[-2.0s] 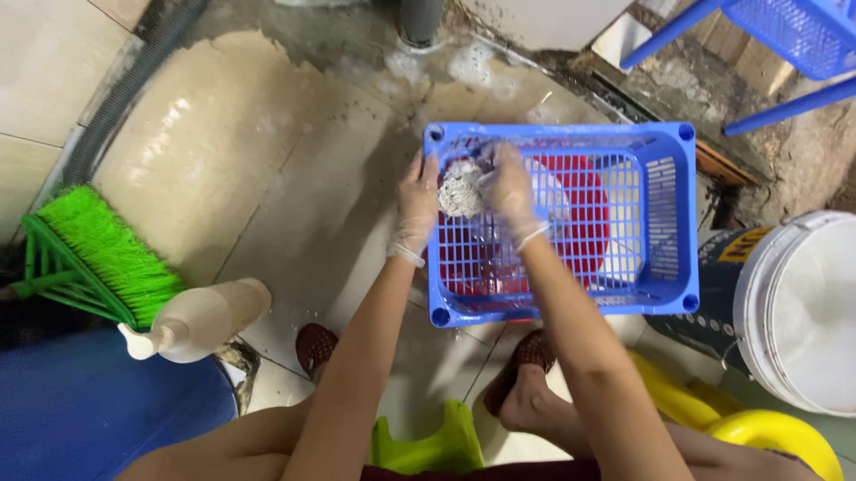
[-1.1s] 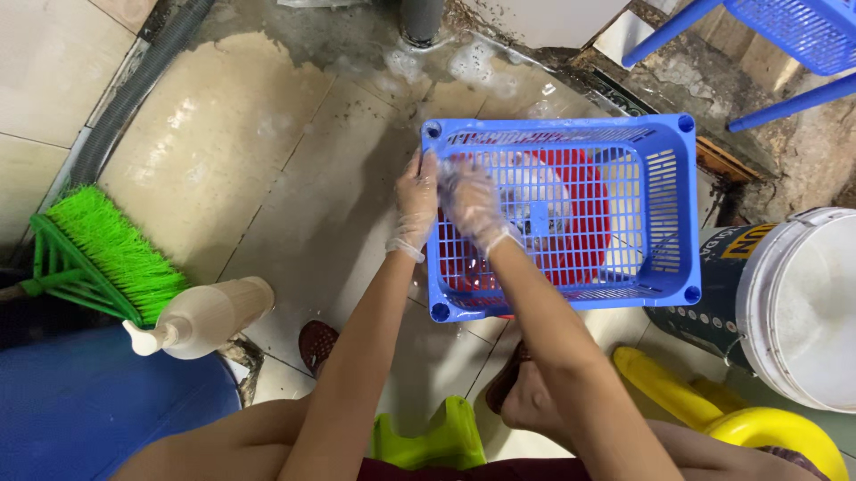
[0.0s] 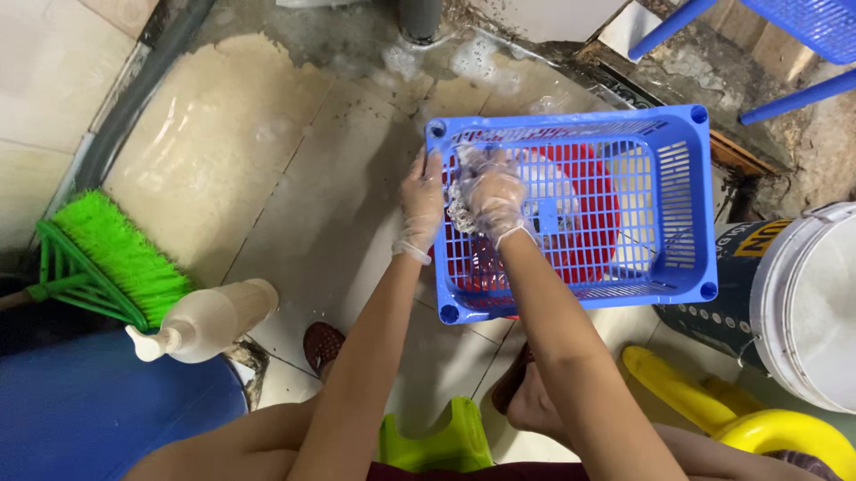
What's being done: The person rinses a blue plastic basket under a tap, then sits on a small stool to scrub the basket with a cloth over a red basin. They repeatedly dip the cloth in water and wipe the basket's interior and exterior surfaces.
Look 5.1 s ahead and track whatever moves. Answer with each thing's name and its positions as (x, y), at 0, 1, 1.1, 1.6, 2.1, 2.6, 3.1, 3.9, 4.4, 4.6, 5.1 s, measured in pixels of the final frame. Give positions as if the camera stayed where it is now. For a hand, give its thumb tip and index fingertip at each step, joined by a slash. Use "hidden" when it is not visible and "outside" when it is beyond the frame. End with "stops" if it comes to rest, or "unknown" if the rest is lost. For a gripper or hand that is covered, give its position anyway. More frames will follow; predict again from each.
blue plastic basket: (570, 214) (571, 208) (570, 208) (573, 208) (592, 212) (564, 222) (569, 226) (583, 213) (599, 214) (588, 216) (590, 209)
white mesh scrubbing cloth: (467, 187) (460, 150) (449, 168) (442, 154) (462, 188) (443, 198) (441, 239) (431, 296) (446, 281) (449, 277) (623, 232)
left hand: (438, 152)/(430, 141) (429, 153)/(428, 152) (428, 151)/(430, 150) (430, 153)/(436, 151) (453, 191)/(459, 179) (428, 200)/(433, 192) (428, 229)/(427, 206) (410, 250)/(404, 225) (417, 264)/(405, 235) (409, 267)/(398, 239) (410, 272)/(394, 238)
right hand: (467, 168)/(470, 153) (454, 137)/(448, 138) (447, 156)/(442, 152) (450, 155)/(443, 148) (464, 190)/(455, 175) (436, 195)/(435, 184) (451, 238)/(444, 226) (414, 324)/(410, 304) (427, 308)/(435, 292) (460, 308)/(461, 291) (655, 238)/(660, 234)

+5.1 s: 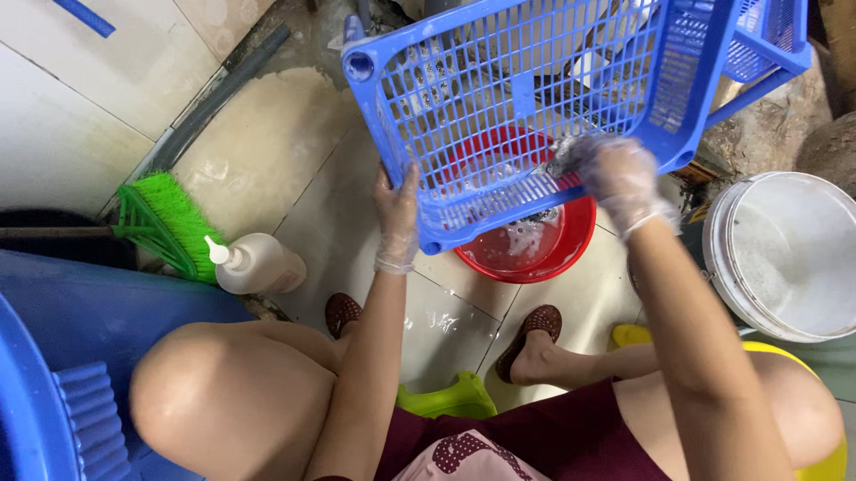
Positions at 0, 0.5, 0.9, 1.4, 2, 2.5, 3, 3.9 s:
blue plastic basket: (535, 104) (532, 101) (529, 118) (524, 162) (501, 175) (463, 163) (467, 163) (470, 157)
white mesh scrubbing cloth: (572, 154) (504, 173) (490, 204) (513, 109) (501, 178) (440, 151) (451, 156) (423, 145)
left hand: (414, 167)/(402, 148) (415, 170)/(411, 160) (415, 172)/(407, 157) (432, 184)/(423, 163) (404, 188)/(400, 173) (376, 179)/(371, 170) (375, 122)/(374, 88) (379, 120)/(387, 93)
right hand: (594, 151)/(599, 152) (495, 209)/(495, 200) (458, 237)/(454, 230) (514, 116)/(504, 132) (511, 143)/(530, 120) (440, 160)/(437, 140) (416, 135)/(411, 138) (420, 147)/(418, 147)

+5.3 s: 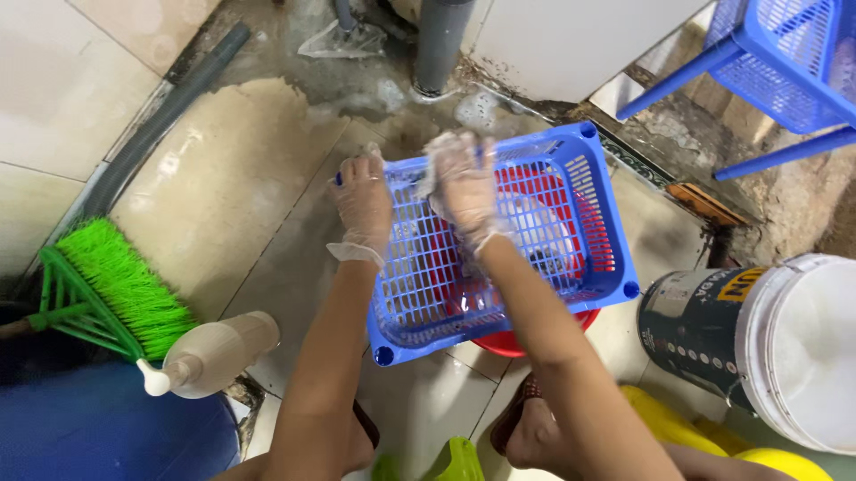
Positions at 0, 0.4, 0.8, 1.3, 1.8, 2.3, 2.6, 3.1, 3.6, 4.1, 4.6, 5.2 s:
white mesh scrubbing cloth: (439, 174) (488, 214) (470, 222) (475, 227) (479, 231) (494, 214) (493, 196) (485, 213) (489, 213) (495, 207) (488, 210) (512, 202)
left hand: (379, 176)/(373, 148) (381, 176)/(378, 146) (418, 166)/(416, 142) (472, 148)/(479, 136) (475, 148)/(482, 138) (478, 145)/(484, 133) (484, 146)/(488, 135) stops
right hand: (444, 179)/(440, 152) (533, 151)/(533, 115) (467, 191)/(463, 181) (492, 186)/(494, 163) (491, 187)/(483, 170) (550, 162)/(548, 166) (518, 152)/(520, 153) (535, 149)/(535, 150) (557, 139)/(559, 134) (552, 136)/(551, 141) (525, 148)/(525, 149) (549, 142)/(553, 106)

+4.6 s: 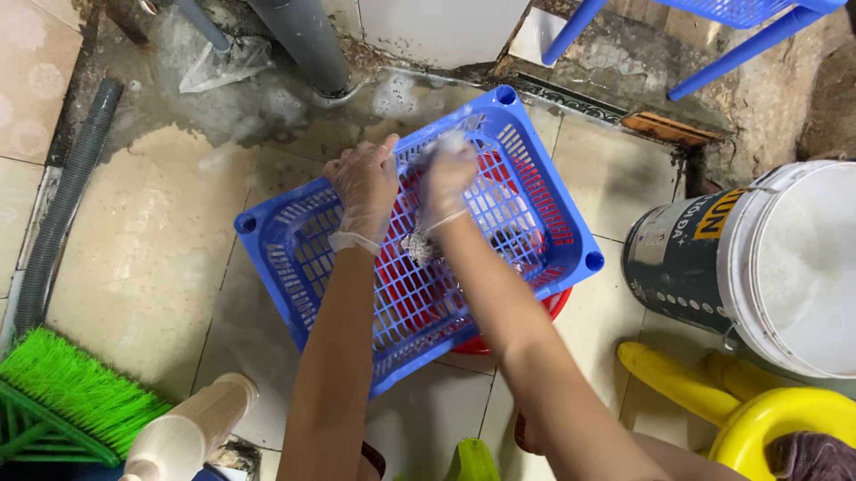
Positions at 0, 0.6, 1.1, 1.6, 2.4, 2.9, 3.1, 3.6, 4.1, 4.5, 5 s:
blue plastic basket: (419, 249) (417, 247) (415, 247) (415, 248) (416, 247) (410, 254) (434, 262) (401, 263) stops
white mesh scrubbing cloth: (425, 214) (436, 207) (427, 208) (439, 208) (449, 209) (459, 227) (494, 209) (437, 206) (433, 209) (454, 219) (476, 95)
left hand: (390, 156)/(395, 143) (391, 156)/(397, 146) (393, 156)/(398, 138) (393, 156)/(398, 141) (397, 155)/(401, 140) (397, 157)/(395, 147) (472, 183)/(473, 159) (514, 144)/(516, 124) (515, 140)/(535, 127) (547, 205)/(563, 196) (474, 97)/(470, 84)
right hand: (445, 139)/(446, 140) (457, 134)/(448, 95) (442, 144)/(426, 106) (468, 132)/(461, 88) (518, 131)/(528, 97) (532, 201)/(541, 171) (539, 217)/(529, 202) (539, 238)/(551, 200) (541, 227)/(548, 204) stops

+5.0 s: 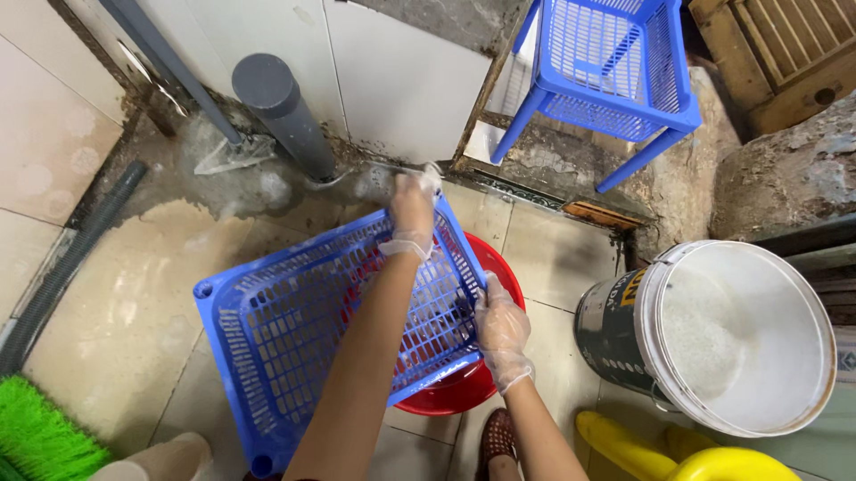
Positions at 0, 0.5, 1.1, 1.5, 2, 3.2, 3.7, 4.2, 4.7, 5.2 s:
blue plastic basket: (350, 325) (350, 324) (344, 322) (344, 314) (338, 312) (355, 313) (350, 322) (351, 320) (351, 306) (353, 305)
white mesh scrubbing cloth: (425, 183) (380, 267) (403, 223) (394, 273) (432, 218) (417, 309) (403, 319) (387, 334) (406, 332) (409, 325)
left hand: (423, 185)/(420, 175) (355, 215)/(350, 208) (399, 222)/(402, 205) (462, 246)/(467, 234) (438, 212)/(436, 195) (487, 347)/(499, 339) (470, 347)/(483, 331) (387, 373)/(393, 369) (386, 396)/(376, 371) (378, 389)/(372, 386)
right hand: (479, 292)/(486, 273) (475, 294)/(482, 274) (473, 294)/(482, 274) (482, 287)/(483, 275) (484, 283)/(482, 278) (509, 321)/(487, 314) (504, 323)/(480, 312) (485, 332)/(492, 313) (454, 372)/(450, 367) (456, 373)/(456, 367)

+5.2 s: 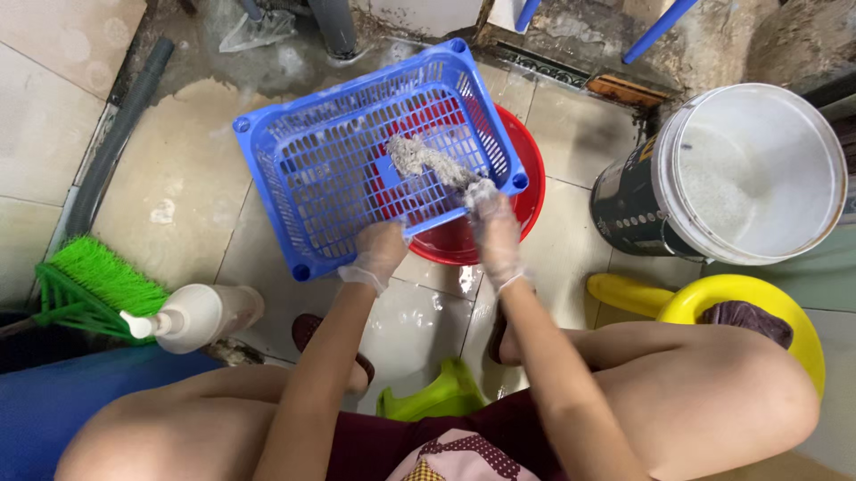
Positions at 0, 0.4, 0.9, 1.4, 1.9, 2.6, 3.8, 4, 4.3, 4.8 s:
blue plastic basket: (381, 158) (376, 160) (381, 162) (379, 158) (374, 157) (369, 159) stops
white mesh scrubbing cloth: (436, 166) (427, 173) (438, 169) (455, 156) (421, 145) (441, 144) (411, 144) (437, 147) (436, 147) (426, 140)
left hand: (405, 235)/(399, 235) (405, 237)/(399, 236) (420, 235)/(421, 214) (473, 211)/(459, 197) (453, 165)/(457, 149) (440, 91)/(441, 72) (461, 122)/(458, 138) (444, 97)/(443, 95) (453, 113)/(452, 121) (446, 105)/(449, 101)
right hand: (478, 208)/(478, 206) (475, 222)/(476, 212) (465, 224)/(469, 214) (509, 180)/(518, 177) (483, 160)/(475, 155) (494, 129)/(501, 132) (489, 114)/(493, 116) (488, 112)/(491, 112) (490, 111)/(491, 116) (496, 105)/(488, 118)

